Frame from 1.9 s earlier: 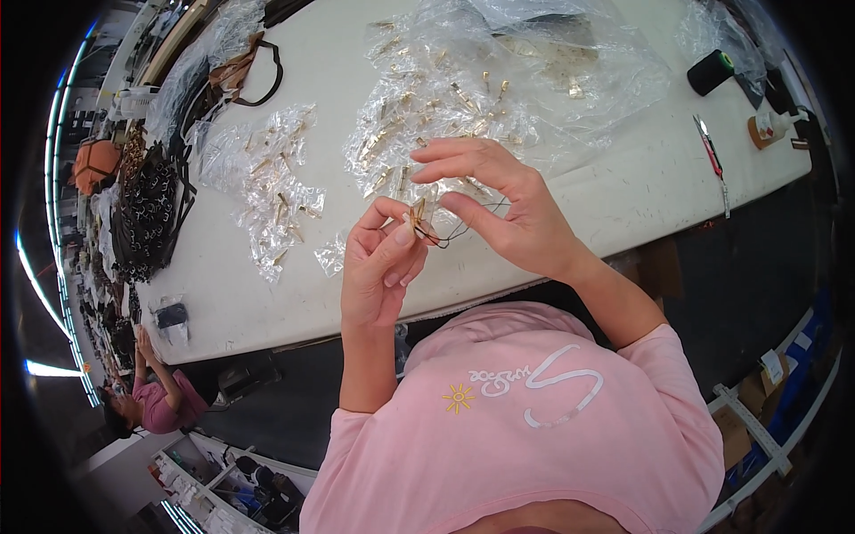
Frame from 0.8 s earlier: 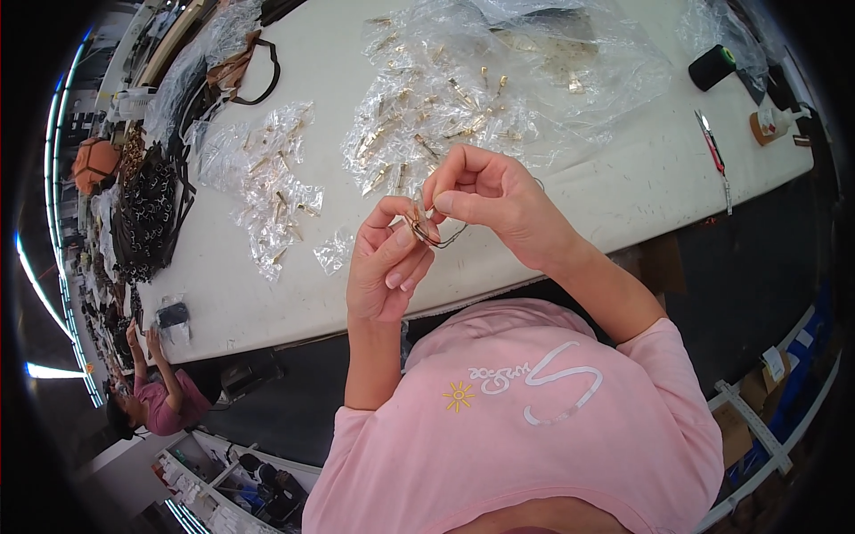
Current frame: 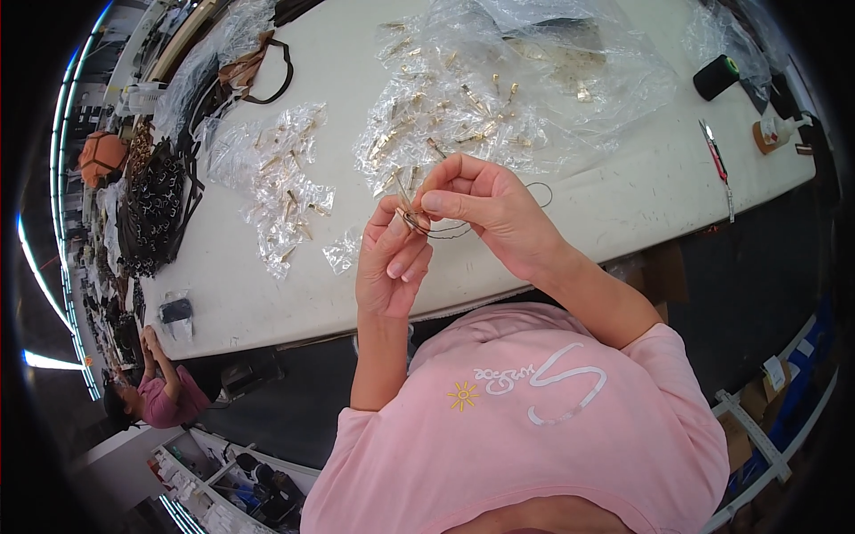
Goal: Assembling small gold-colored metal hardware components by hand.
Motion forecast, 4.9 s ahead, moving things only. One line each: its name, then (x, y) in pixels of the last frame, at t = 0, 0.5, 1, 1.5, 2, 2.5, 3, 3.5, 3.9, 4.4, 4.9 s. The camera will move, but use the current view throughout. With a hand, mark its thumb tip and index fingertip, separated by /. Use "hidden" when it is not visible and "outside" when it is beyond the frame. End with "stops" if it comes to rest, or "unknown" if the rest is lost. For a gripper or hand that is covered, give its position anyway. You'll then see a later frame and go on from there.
gold metal hardware piece: (409, 214) (418, 222) (361, 217) (326, 218) (322, 214) (320, 229) (318, 262) (326, 265) (331, 270) (341, 263) (345, 258)
needle with black thread: (457, 232) (454, 233) (497, 160) (561, 181) (559, 175) (436, 224) (377, 249) (366, 262) (363, 272) (369, 266) (374, 262)
left hand: (392, 218)/(400, 204) (404, 233)/(402, 220) (350, 229)/(353, 211) (319, 234)/(321, 218) (317, 229)/(319, 210) (325, 246)/(327, 227) (335, 256)/(328, 260) (346, 273)/(342, 260) (351, 272)/(354, 265) (358, 263)/(365, 240) (362, 255)/(370, 230)
right hand: (432, 201)/(431, 193) (428, 193)/(440, 176) (654, 105)/(645, 78) (794, 177)/(792, 158) (792, 172)/(791, 163) (500, 154)/(485, 133) (414, 238)/(377, 233) (394, 253)/(373, 245) (392, 280)/(381, 257) (398, 275)/(386, 253) (396, 247)/(372, 242)

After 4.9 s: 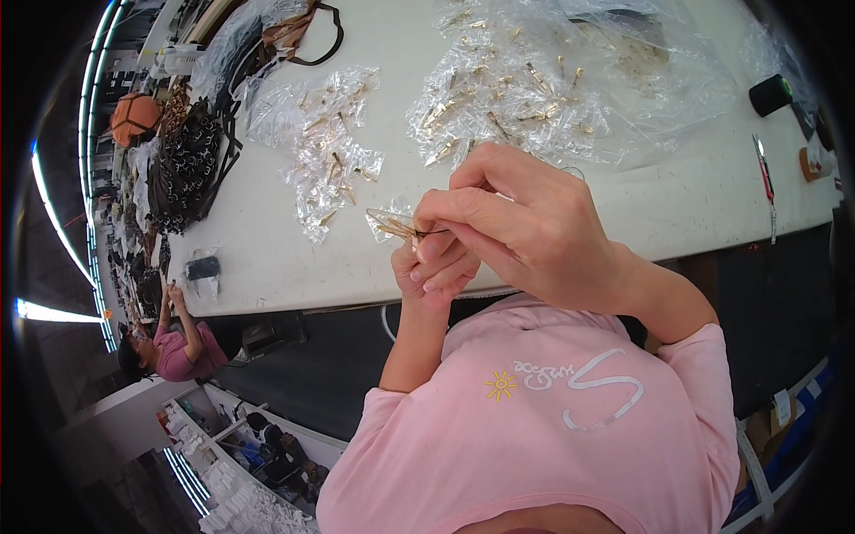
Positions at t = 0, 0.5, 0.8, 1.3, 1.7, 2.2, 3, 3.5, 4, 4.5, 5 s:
gold metal hardware piece: (395, 226) (401, 225) (404, 223) (408, 224) (439, 215) (465, 203) (483, 186) (475, 172) (412, 155) (342, 169) (377, 138)
needle with black thread: (434, 232) (440, 231) (443, 229) (445, 229) (466, 208) (499, 214) (511, 213) (490, 217) (595, 132) (584, 152) (524, 176)
left hand: (414, 224)/(426, 199) (421, 231)/(423, 207) (416, 239)/(424, 219) (419, 242)/(428, 223) (427, 220)/(427, 212) (451, 209)/(448, 200) (481, 190)/(480, 171) (479, 177)/(480, 168) (407, 172)/(407, 160) (344, 180)/(340, 171) (366, 161)/(375, 137)
right hand: (458, 219)/(435, 210) (464, 216)/(441, 210) (466, 214)/(445, 208) (467, 214)/(447, 208) (480, 205)/(470, 198) (494, 192)/(482, 188) (505, 184)/(498, 176) (502, 186)/(495, 180) unknown

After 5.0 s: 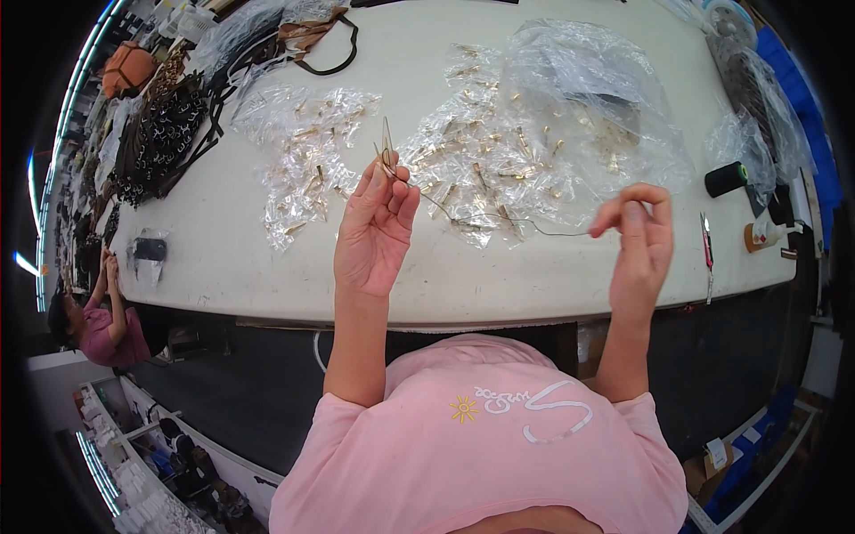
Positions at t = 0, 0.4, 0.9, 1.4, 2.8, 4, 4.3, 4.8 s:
gold metal hardware piece: (386, 159) (451, 181) (461, 195) (463, 196) (400, 194) (453, 213) (467, 229) (467, 231)
needle with black thread: (508, 222) (489, 219) (489, 216) (485, 214) (549, 163) (499, 224) stops
left hand: (371, 177)/(384, 158) (439, 191)/(445, 177) (447, 206)/(448, 188) (449, 208)/(449, 190) (389, 200)/(396, 189) (434, 217)/(437, 202) (451, 234)/(446, 220) (454, 238)/(449, 223)
right hand: (637, 207)/(631, 195) (510, 219)/(499, 193) (495, 229)/(511, 211) (488, 223)/(503, 207) (713, 181)/(711, 177) (535, 207)/(532, 194) (517, 217)/(512, 205) (506, 223)/(500, 213)

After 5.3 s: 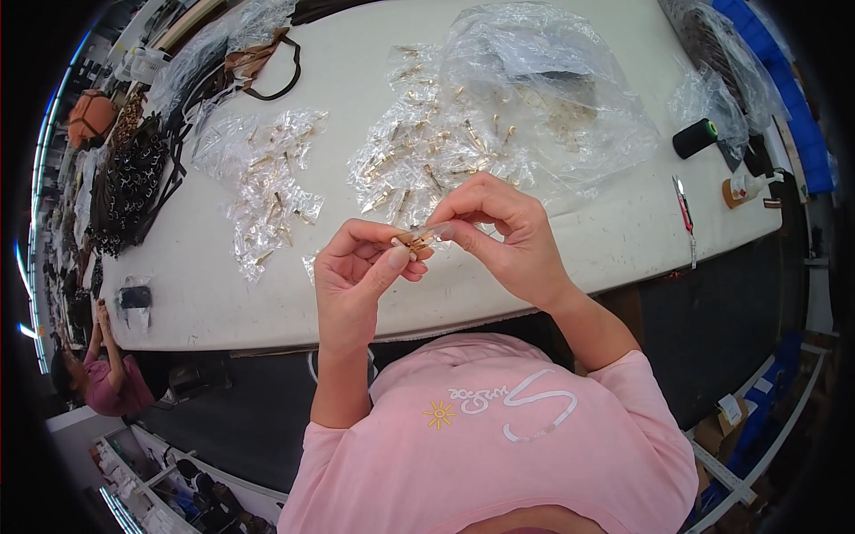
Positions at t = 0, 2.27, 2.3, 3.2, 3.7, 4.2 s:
gold metal hardware piece: (412, 243) (414, 184) (413, 186) (357, 142) (327, 138) (321, 135)
needle with black thread: (433, 230) (443, 234) (443, 235) (494, 140) (564, 154) (555, 143)
left hand: (401, 250)/(397, 236) (413, 180)/(414, 176) (412, 179)/(413, 176) (348, 153)/(348, 146) (319, 155)/(318, 148) (316, 147)/(314, 140)
right hand: (447, 229)/(438, 219) (425, 185)/(426, 179) (427, 184)/(428, 178) (703, 156)/(697, 135) (804, 257)/(805, 244) (795, 243)/(794, 234)

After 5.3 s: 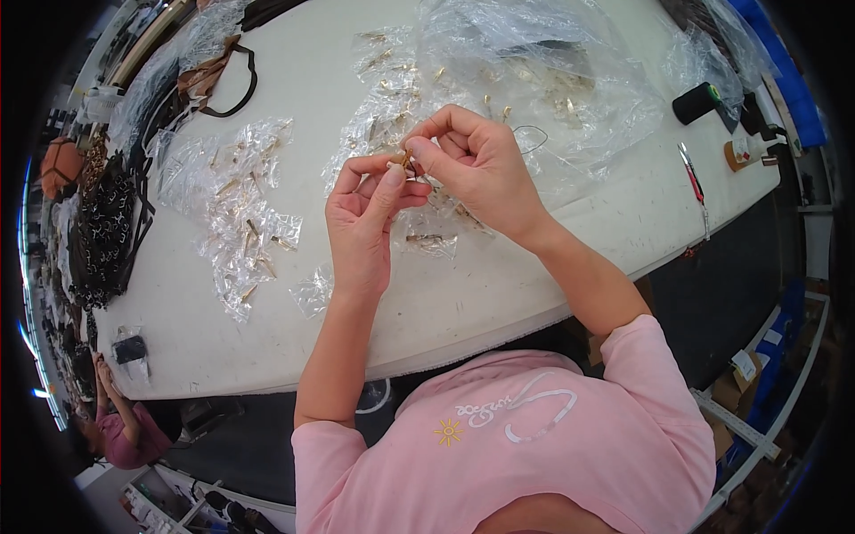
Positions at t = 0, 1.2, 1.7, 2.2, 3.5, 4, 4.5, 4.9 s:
gold metal hardware piece: (402, 160) (366, 151) (373, 158) (377, 159) (386, 157) hidden hidden hidden
needle with black thread: (532, 139) (502, 141) (523, 130) stops
left hand: (395, 170)/(396, 160) (356, 162)/(359, 154) (368, 170)/(365, 158) (372, 170)/(368, 160) (384, 172)/(377, 159) unknown
right hand: (417, 147)/(416, 147) (399, 195)/(393, 188) (438, 141)/(420, 128) (413, 172)/(420, 151) (411, 174)/(425, 159) stops

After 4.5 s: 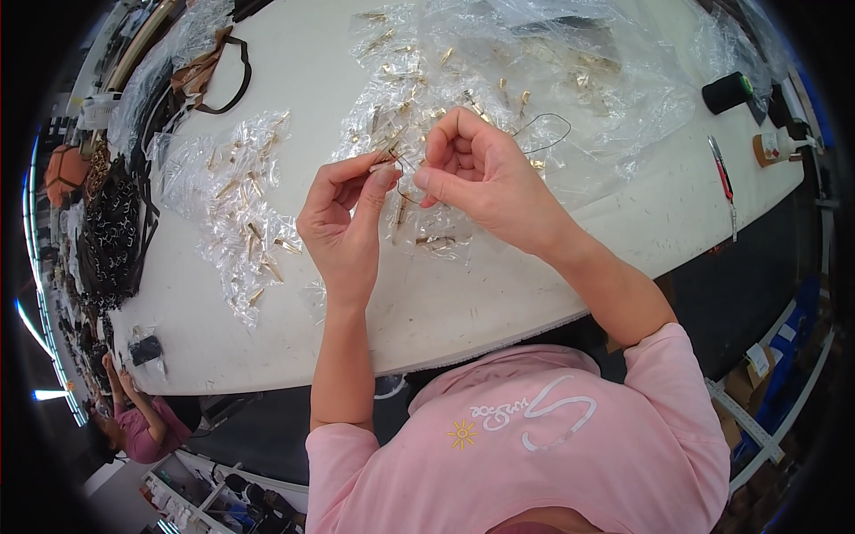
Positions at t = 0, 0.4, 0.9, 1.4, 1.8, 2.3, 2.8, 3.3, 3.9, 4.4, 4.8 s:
gold metal hardware piece: hidden hidden (394, 156) (398, 159) (389, 163) (387, 182) (314, 205) (255, 194) (302, 188) (317, 196) (302, 194)
needle with black thread: (545, 129) (546, 129) (545, 129) (548, 131) (459, 192) (542, 130) (417, 182) (411, 78) (562, 76) (609, 91) (582, 82)
right hand: (416, 178)/(432, 161) (419, 178)/(432, 164) (417, 179)/(433, 165) (414, 172)/(433, 146) (438, 129)/(429, 112) (424, 173)/(414, 160) (456, 117)/(453, 115) (607, 36)/(602, 33) unknown

